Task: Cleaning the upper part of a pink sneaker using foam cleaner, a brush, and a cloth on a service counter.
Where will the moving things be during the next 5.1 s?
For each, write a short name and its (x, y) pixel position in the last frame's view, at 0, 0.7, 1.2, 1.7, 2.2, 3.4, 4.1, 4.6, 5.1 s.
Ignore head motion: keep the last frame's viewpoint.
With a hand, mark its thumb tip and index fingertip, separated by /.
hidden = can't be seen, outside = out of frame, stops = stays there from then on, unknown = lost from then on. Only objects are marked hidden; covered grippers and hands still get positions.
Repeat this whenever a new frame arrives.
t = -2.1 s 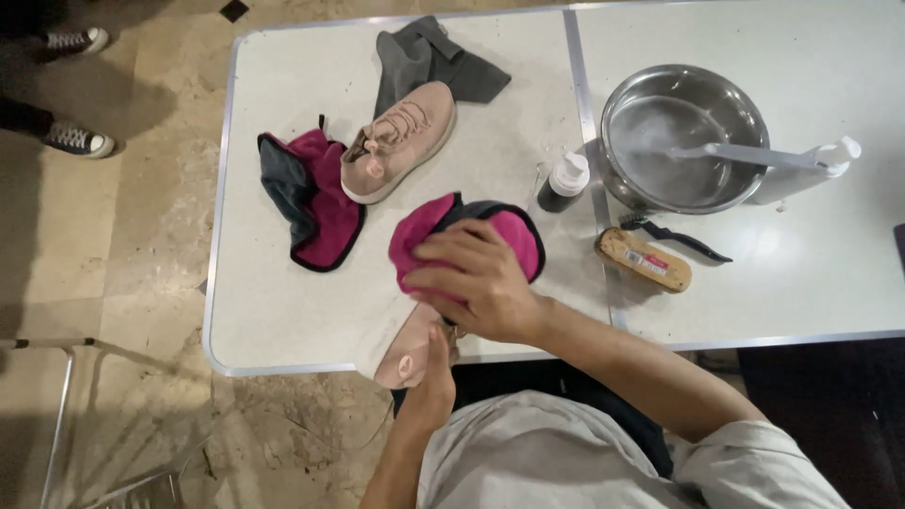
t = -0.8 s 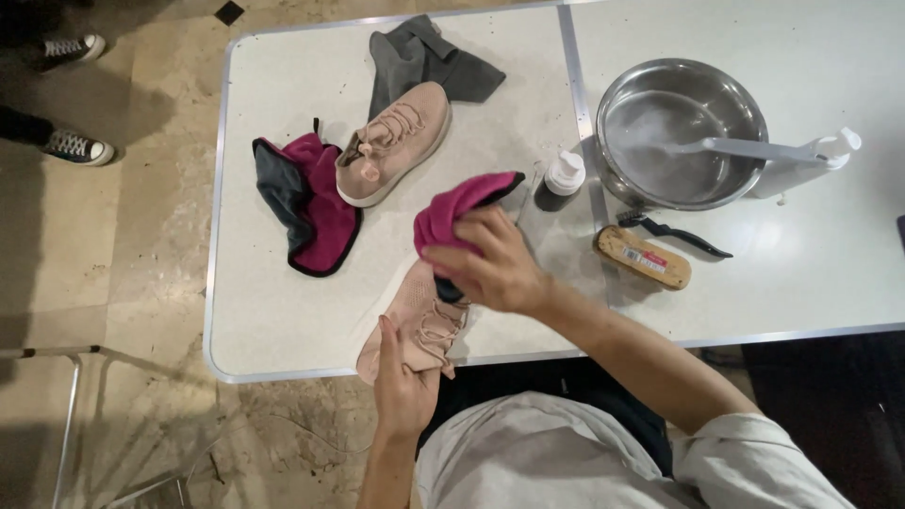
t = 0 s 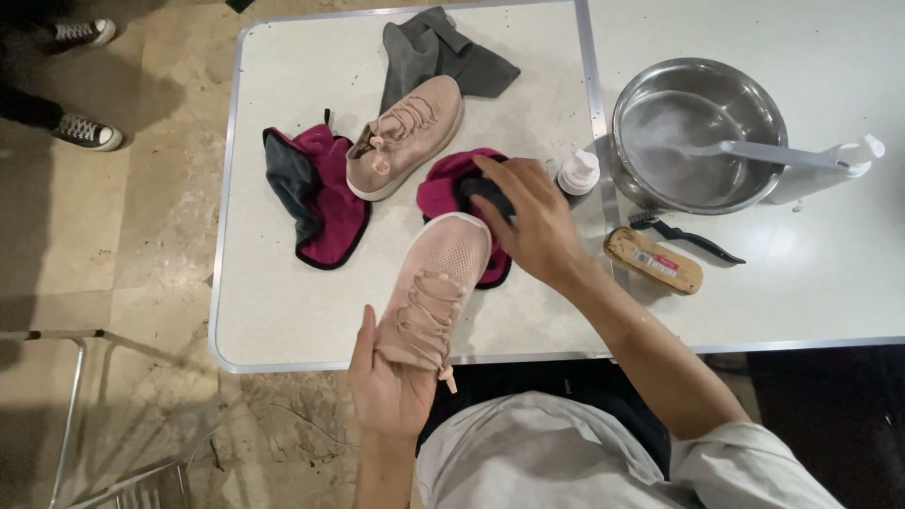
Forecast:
pink knit sneaker: (433, 291) (475, 264) (486, 256) (489, 259) (489, 265) (503, 262) (494, 274) (514, 273) (499, 279)
foam cleaner pump bottle: (575, 175) (597, 211) (532, 290) (547, 283) (565, 259) (586, 196) stops
wooden shoe brush: (653, 262) (653, 262) (653, 262) (653, 262) (653, 262) (663, 250) (539, 297) (553, 302) (565, 271)
left hand: (373, 309)/(426, 301) (418, 268)/(465, 247) (415, 248)/(486, 237) (414, 244)/(493, 234) (416, 258)/(483, 242) (439, 269)/(501, 244) (437, 298)/(495, 276) (455, 291)/(519, 279) (438, 295)/(499, 283)
right hand: (479, 198)/(484, 160) (580, 215)/(618, 136) (515, 307)/(498, 258) (525, 292)/(520, 240) (542, 262)/(561, 207) (647, 277)/(664, 229) (537, 311)/(542, 276) (539, 315)/(550, 278) (557, 293)/(572, 257)

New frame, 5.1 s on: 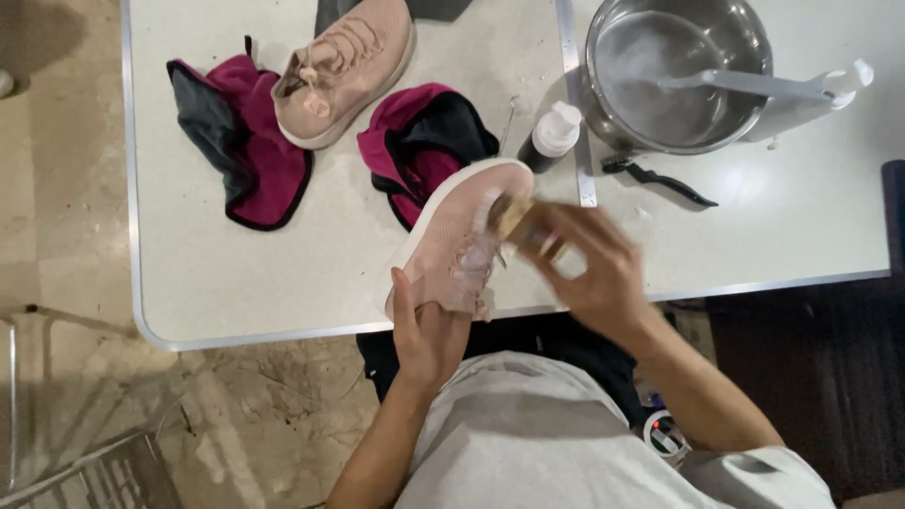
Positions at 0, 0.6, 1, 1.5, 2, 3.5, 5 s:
pink knit sneaker: (455, 240) (468, 258) (476, 257) (494, 236) (469, 235) (456, 215) (481, 229)
wooden shoe brush: (526, 230) (645, 87) (733, 58) (591, 230) (544, 215) (505, 281) (490, 267)
left hand: (387, 261)/(454, 245) (392, 289)/(461, 249) (406, 280)/(470, 264) (429, 263)/(496, 249) (404, 265)/(467, 232) (448, 296)/(430, 273) (438, 256)/(490, 243)
right hand: (520, 251)/(536, 211) (648, 116)/(655, 87) (709, 63)/(741, 14) (577, 255)/(608, 201) (528, 245)/(539, 205) (505, 299)/(513, 257) (490, 293)/(511, 238)

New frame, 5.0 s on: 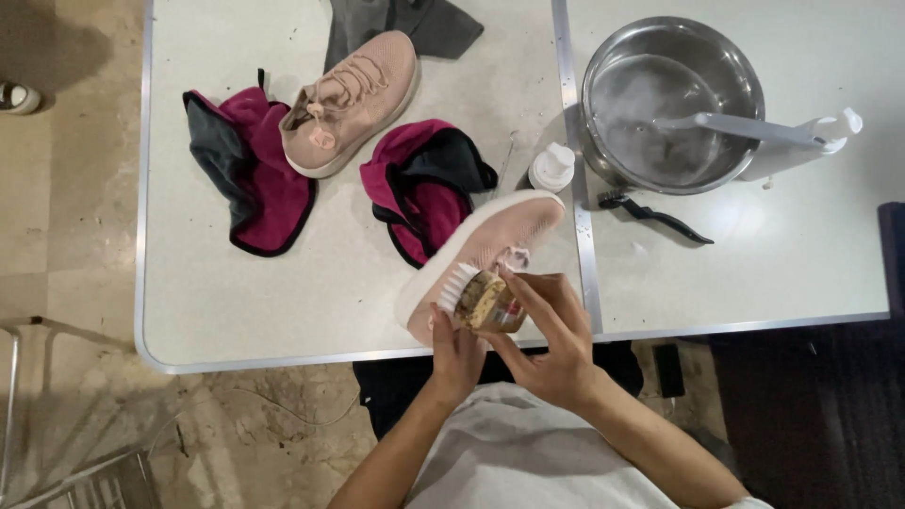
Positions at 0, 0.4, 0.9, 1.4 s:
left hand: (433, 283)/(486, 272) (421, 292)/(476, 253) (442, 306)/(456, 306) (414, 296)/(469, 257)

